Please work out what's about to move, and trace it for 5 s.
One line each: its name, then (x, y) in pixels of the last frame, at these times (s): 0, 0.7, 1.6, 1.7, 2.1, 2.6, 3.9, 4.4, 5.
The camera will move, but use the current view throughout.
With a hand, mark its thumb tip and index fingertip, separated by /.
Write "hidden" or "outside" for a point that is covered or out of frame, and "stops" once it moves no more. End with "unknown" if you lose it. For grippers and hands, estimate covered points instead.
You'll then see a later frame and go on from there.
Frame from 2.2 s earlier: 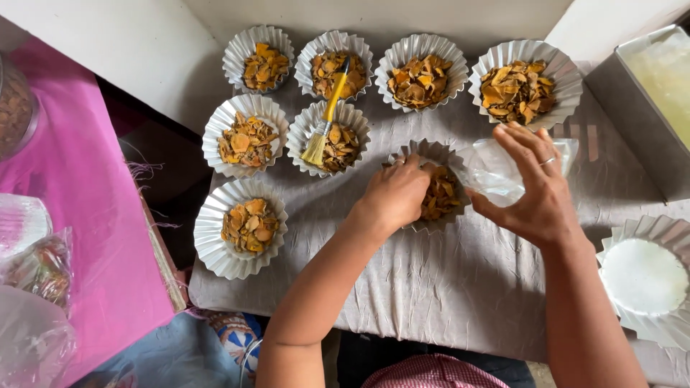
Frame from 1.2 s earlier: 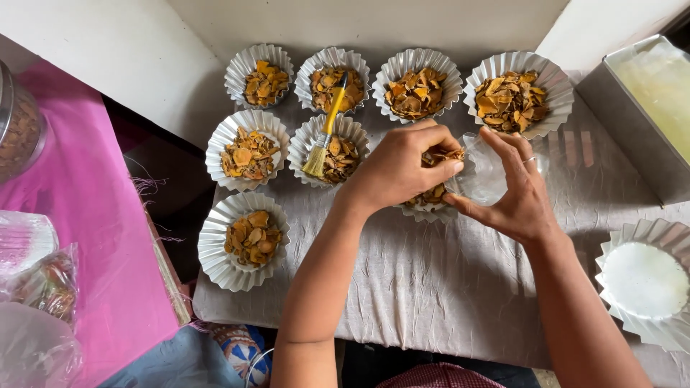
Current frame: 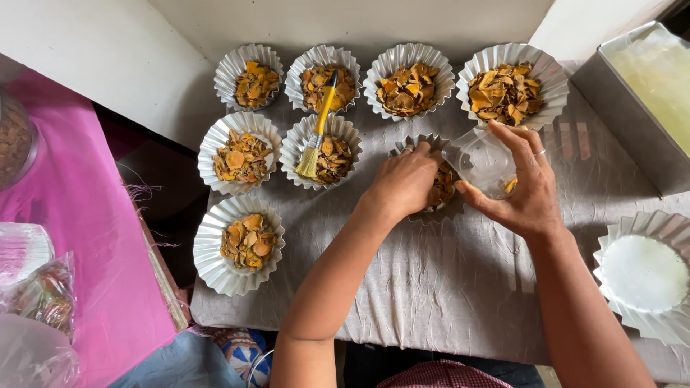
small clear plastic zip bag: (492, 164) (494, 165) (515, 164) (552, 149) (506, 166) (498, 167) (504, 160) (498, 165) (494, 165)
bunch of dried turmeric slices: (441, 183) (424, 174) (433, 191) (433, 191) (442, 186) (444, 184) (441, 180) (440, 179) (444, 173)
left hand: (410, 188)/(427, 179) (424, 181)/(424, 163) (432, 157)/(435, 151) (425, 170)/(428, 157) (416, 190)/(432, 170) (411, 175)/(432, 169) (408, 168)/(428, 154) (405, 193)/(427, 175) (413, 195)/(435, 172)
right hand: (462, 187)/(491, 124) (461, 191)/(490, 124) (489, 191)/(525, 120) (518, 184)/(558, 109) (482, 191)/(516, 122) (469, 195)/(500, 124) (477, 182)/(520, 118) (471, 185)/(512, 121) (467, 192)/(503, 123)

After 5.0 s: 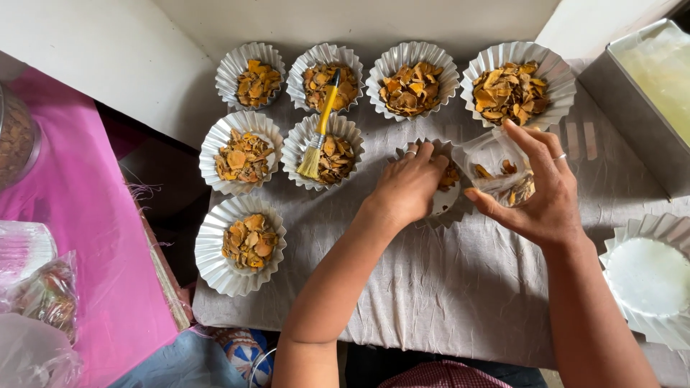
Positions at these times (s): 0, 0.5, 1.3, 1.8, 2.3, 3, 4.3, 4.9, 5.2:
small clear plastic zip bag: (498, 169) (493, 181) (484, 181) (507, 174) (515, 169) (504, 176) (497, 176) (496, 174) (529, 158)
bunch of dried turmeric slices: (447, 176) (446, 188) (459, 177) (507, 177) (516, 173) (504, 181) (493, 175) (500, 175) (530, 159)
left hand: (416, 198)/(438, 175) (424, 175)/(435, 170) (442, 174)/(450, 165) (453, 153)/(465, 145) (405, 183)/(432, 185) (411, 193)/(443, 172) (462, 171)/(499, 145) (478, 165)/(499, 135) (429, 165)/(450, 159)
right hand: (471, 196)/(508, 126) (467, 208)/(496, 139) (451, 209)/(482, 142) (480, 194)/(531, 132) (486, 187)/(541, 130) (473, 200)/(521, 137) (466, 187)/(509, 128) (465, 195)/(509, 130) (500, 178)/(557, 116)

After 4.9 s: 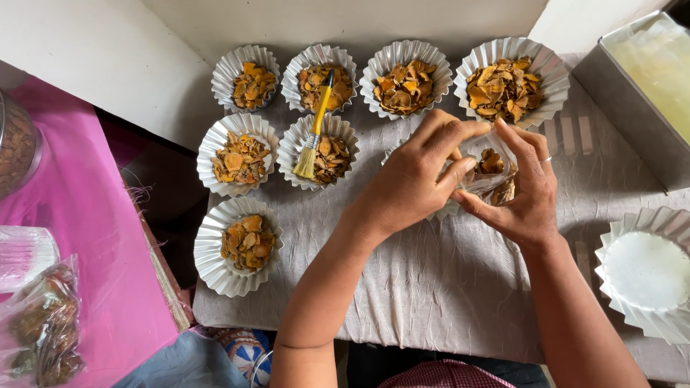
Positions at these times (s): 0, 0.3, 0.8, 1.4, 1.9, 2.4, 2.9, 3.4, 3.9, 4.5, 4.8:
small clear plastic zip bag: (488, 169) (520, 153) (507, 158) (506, 159) (505, 162) (495, 164) (498, 167) (497, 167) (494, 174) (499, 166) (497, 167)
bunch of dried turmeric slices: (493, 170) (522, 154) (512, 161) (512, 162) (509, 164) (499, 167) (501, 169) (499, 169) (492, 177) (503, 167) (501, 168)
left hand: (469, 161)/(489, 131) (422, 162)/(443, 156) (450, 192)/(446, 184) (408, 182)/(431, 176) (401, 176)/(432, 165) (418, 176)/(435, 176) (419, 179)/(435, 176) (407, 174)/(426, 180) (468, 169)/(483, 155) (432, 192)/(440, 195) (429, 204)/(439, 181)
right hand: (458, 192)/(500, 125) (493, 173)/(547, 110) (480, 175)/(535, 114) (477, 179)/(532, 117) (474, 181)/(527, 119) (465, 186)/(514, 124) (468, 187)/(517, 124) (468, 188)/(517, 125) (461, 197)/(502, 131) (473, 187)/(524, 122) (471, 186)/(520, 123)

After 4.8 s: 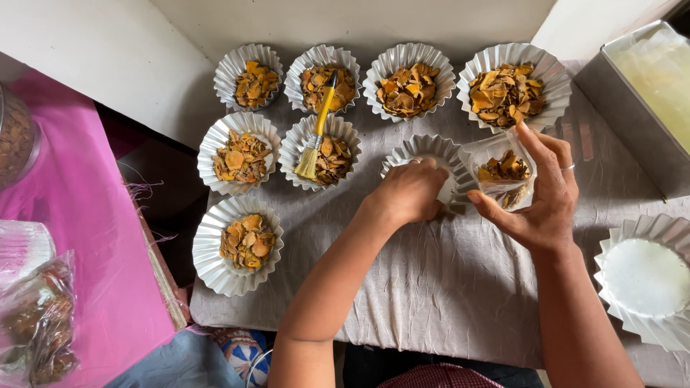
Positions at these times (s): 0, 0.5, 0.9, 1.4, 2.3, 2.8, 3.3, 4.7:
small clear plastic zip bag: (499, 170) (501, 169) (497, 170) (497, 171) (498, 171) (499, 172) (479, 176) (489, 171)
bunch of dried turmeric slices: (503, 171) (504, 169) (500, 171) (500, 172) (499, 173) (500, 173) (477, 178) (494, 172)
left hand: (429, 206)/(439, 183) (404, 180)/(425, 164) (400, 192)/(434, 166) (403, 172)/(429, 166) (418, 191)/(439, 179) (419, 187)/(432, 184) (455, 171)/(459, 165) (409, 188)/(420, 186)
right hand: (473, 189)/(523, 127) (473, 190)/(522, 127) (469, 193)/(517, 130) (468, 194)/(516, 131) (468, 194)/(514, 131) (468, 196)/(516, 132) (443, 194)/(481, 132) (463, 190)/(508, 130)

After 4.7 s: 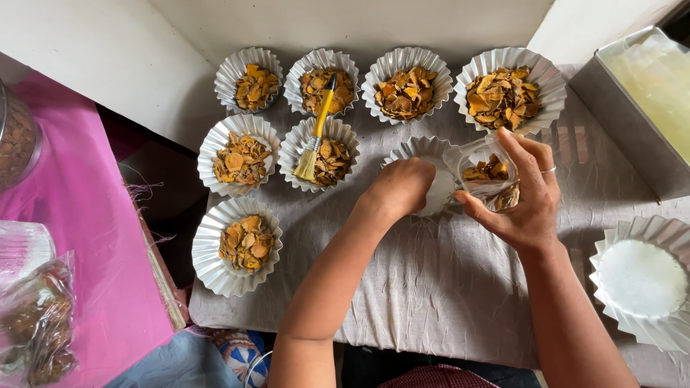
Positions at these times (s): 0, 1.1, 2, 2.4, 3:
small clear plastic zip bag: (485, 175) (487, 181) (499, 217) (479, 250) (508, 297)
bunch of dried turmeric slices: (489, 176) (488, 180) (488, 221) (467, 263) (497, 306)
left hand: (407, 191)/(419, 190) (489, 218)/(472, 163) (466, 230)/(459, 234) (472, 236)/(463, 235) (488, 276)/(476, 285)
right hand: (459, 194)/(503, 135) (461, 207)/(511, 142) (539, 217)/(523, 204) (500, 244)/(499, 232) (509, 294)/(515, 289)

